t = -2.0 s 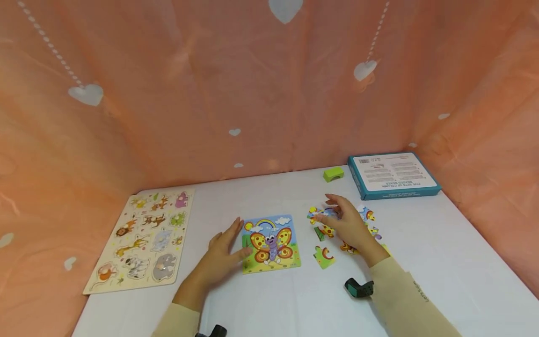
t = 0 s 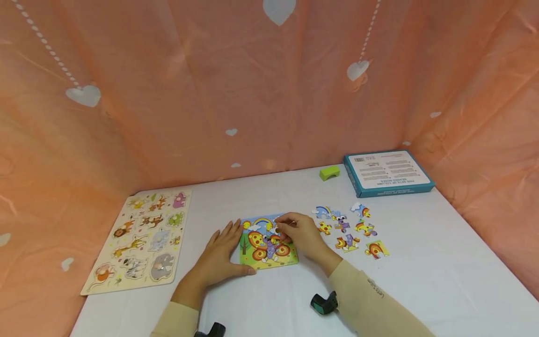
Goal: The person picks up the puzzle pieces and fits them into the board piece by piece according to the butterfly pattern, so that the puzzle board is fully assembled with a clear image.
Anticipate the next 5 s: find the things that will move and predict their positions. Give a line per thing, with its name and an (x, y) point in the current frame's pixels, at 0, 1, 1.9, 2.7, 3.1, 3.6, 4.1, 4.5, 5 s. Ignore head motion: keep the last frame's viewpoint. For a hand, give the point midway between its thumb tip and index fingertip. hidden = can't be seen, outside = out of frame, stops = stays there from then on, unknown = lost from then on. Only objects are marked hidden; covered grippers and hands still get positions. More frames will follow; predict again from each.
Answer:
sun corner puzzle piece: (268, 232) (255, 229) (250, 227) stops
right hand: (274, 224) (255, 245) (249, 240) (250, 243) (251, 237) (270, 211) (315, 183) (336, 178) (321, 203)

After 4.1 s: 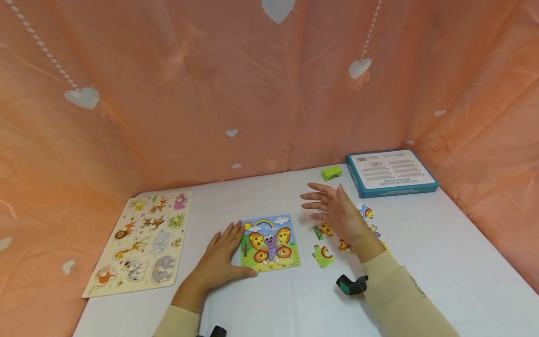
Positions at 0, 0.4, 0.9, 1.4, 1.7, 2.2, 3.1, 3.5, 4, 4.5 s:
blue rainbow puzzle piece: (324, 213) (324, 213) (324, 213) (323, 216) (323, 216) (323, 210) (296, 219) (278, 226) (267, 227) (265, 227)
right hand: (317, 184) (338, 179) (323, 204) (322, 215) (323, 214) (321, 206) (297, 214) (280, 221) (270, 219) (268, 220)

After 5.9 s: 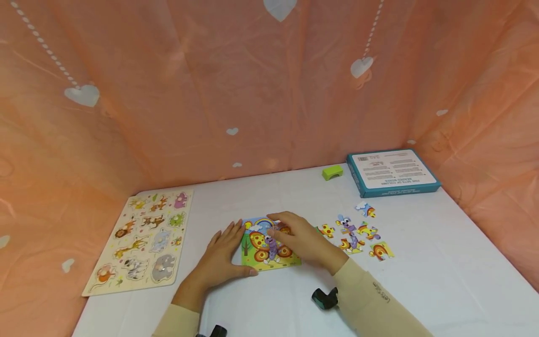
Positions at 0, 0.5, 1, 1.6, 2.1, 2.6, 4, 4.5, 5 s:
cloud corner puzzle piece: (365, 210) (365, 210) (365, 210) (365, 210) (366, 208) (364, 212) (363, 210) (328, 220) (297, 227)
right hand: (264, 225) (292, 209) (325, 201) (373, 190) (365, 202) (362, 213) (358, 204) (327, 214) (296, 221)

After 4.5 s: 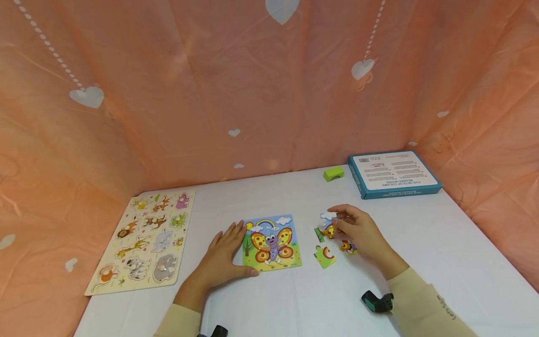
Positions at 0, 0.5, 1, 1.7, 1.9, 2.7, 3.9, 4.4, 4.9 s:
cloud corner puzzle piece: (329, 221) (298, 228) (286, 226) stops
tree and yellow wing puzzle piece: (323, 234) (323, 234) (323, 234) (323, 234) (323, 234) (323, 234) (324, 232) (327, 234) (327, 223)
right hand: (328, 215) (297, 222) (283, 220) (278, 234) (278, 240) (299, 211) (323, 226) (326, 232) (328, 222)

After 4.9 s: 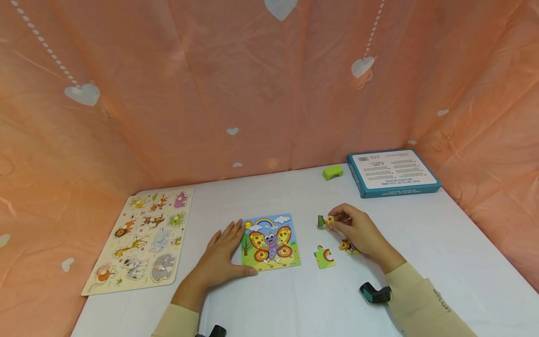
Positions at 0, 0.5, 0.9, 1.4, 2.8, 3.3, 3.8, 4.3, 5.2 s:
tree and yellow wing puzzle piece: (326, 222) (303, 228) (286, 240) (264, 243) (252, 241) stops
right hand: (327, 221) (307, 227) (288, 239) (269, 243) (252, 249) (252, 253) (252, 250) (269, 239) (325, 221)

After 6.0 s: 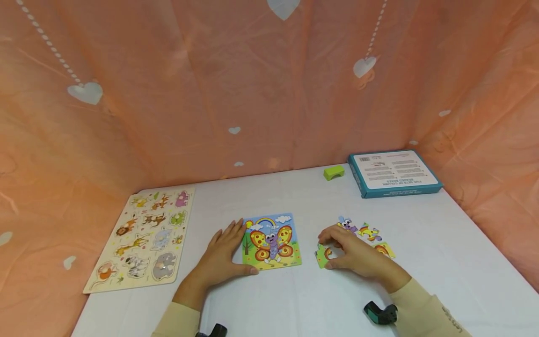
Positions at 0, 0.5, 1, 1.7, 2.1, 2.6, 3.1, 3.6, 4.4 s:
green grass corner puzzle piece: (324, 256) (322, 245) (300, 252) (268, 256) (257, 258) stops
right hand: (318, 254) (318, 239) (297, 245) (265, 248) (254, 249) (250, 248) (251, 247) (252, 253) (257, 242)

